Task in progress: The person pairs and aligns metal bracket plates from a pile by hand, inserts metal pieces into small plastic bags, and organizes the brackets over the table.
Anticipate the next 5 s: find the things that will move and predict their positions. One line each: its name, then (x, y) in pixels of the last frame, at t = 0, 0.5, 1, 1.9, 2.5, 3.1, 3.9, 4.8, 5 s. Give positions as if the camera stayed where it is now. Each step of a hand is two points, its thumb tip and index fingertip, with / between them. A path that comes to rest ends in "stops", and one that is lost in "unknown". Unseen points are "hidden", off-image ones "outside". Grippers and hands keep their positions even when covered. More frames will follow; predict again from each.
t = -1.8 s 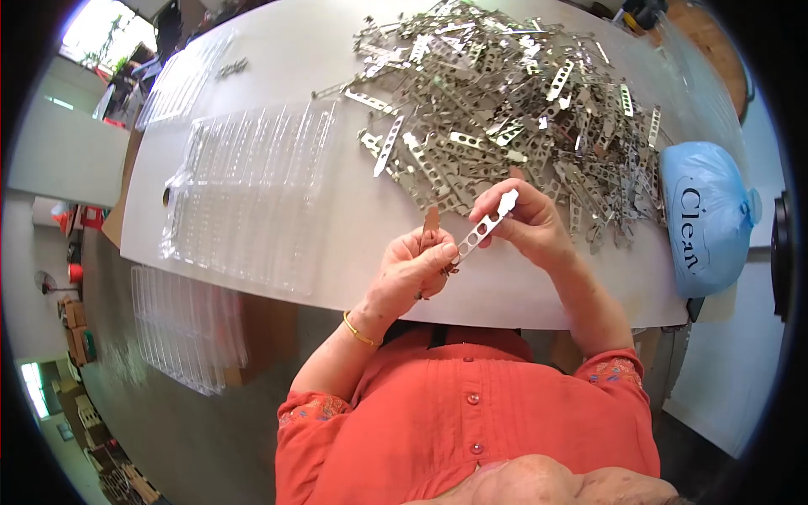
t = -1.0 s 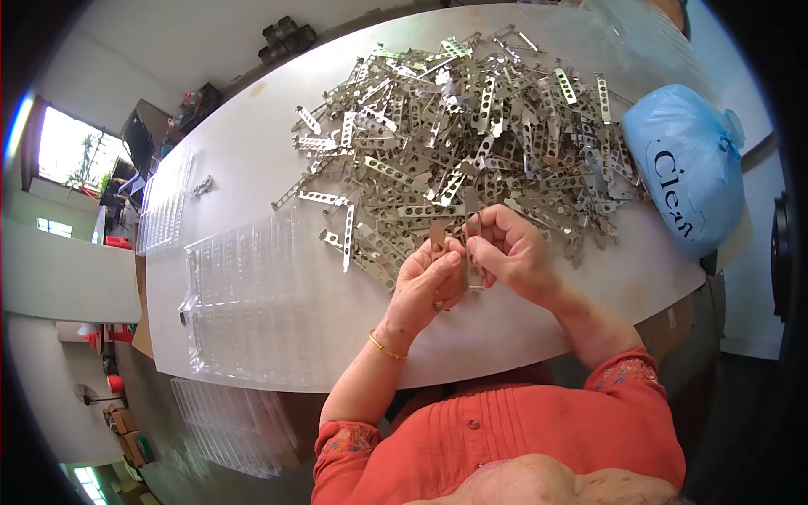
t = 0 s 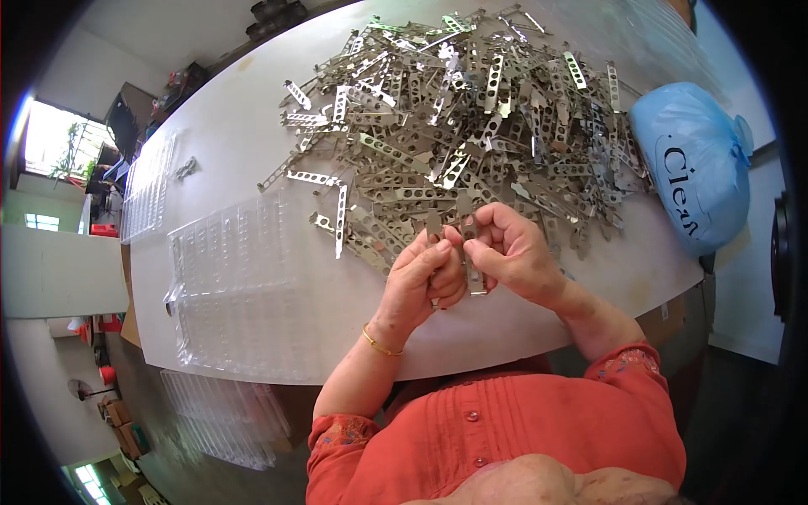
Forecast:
perforated metal bracket plate: (436, 252) (440, 251) (445, 267) (453, 263) stops
left hand: (441, 239)/(460, 240) (427, 234)/(444, 234) (435, 252)/(444, 248) (439, 245)/(446, 240) (445, 247)/(433, 209) (452, 250)/(439, 209) stops
right hand: (474, 245)/(471, 230) (472, 244)/(472, 230) (470, 245)/(470, 231) (470, 246)/(470, 239) (480, 235)/(487, 242) (469, 246)/(479, 249) stops

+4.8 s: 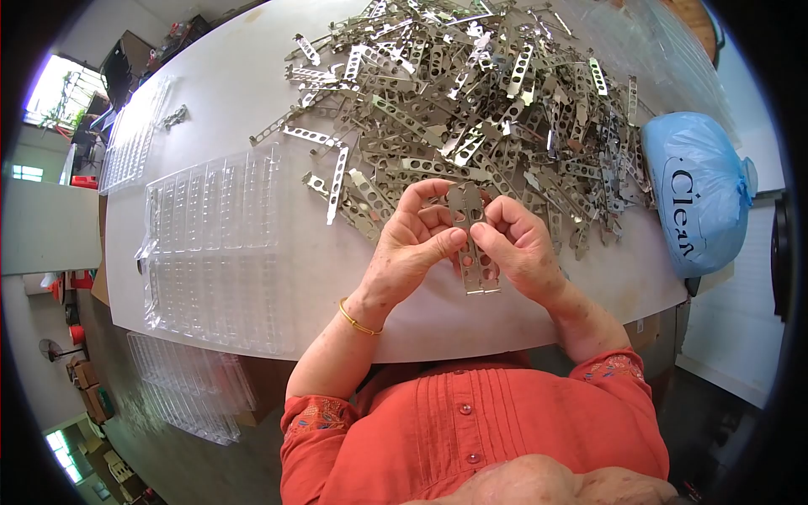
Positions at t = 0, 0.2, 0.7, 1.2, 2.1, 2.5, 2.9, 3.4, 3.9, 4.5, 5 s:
left hand: (464, 234)/(453, 186) (466, 233)/(452, 186) (465, 234)/(454, 186) (459, 228)/(453, 195) (458, 229)/(462, 215) (455, 226)/(459, 213) (455, 226)/(446, 187) (458, 228)/(449, 188) stops

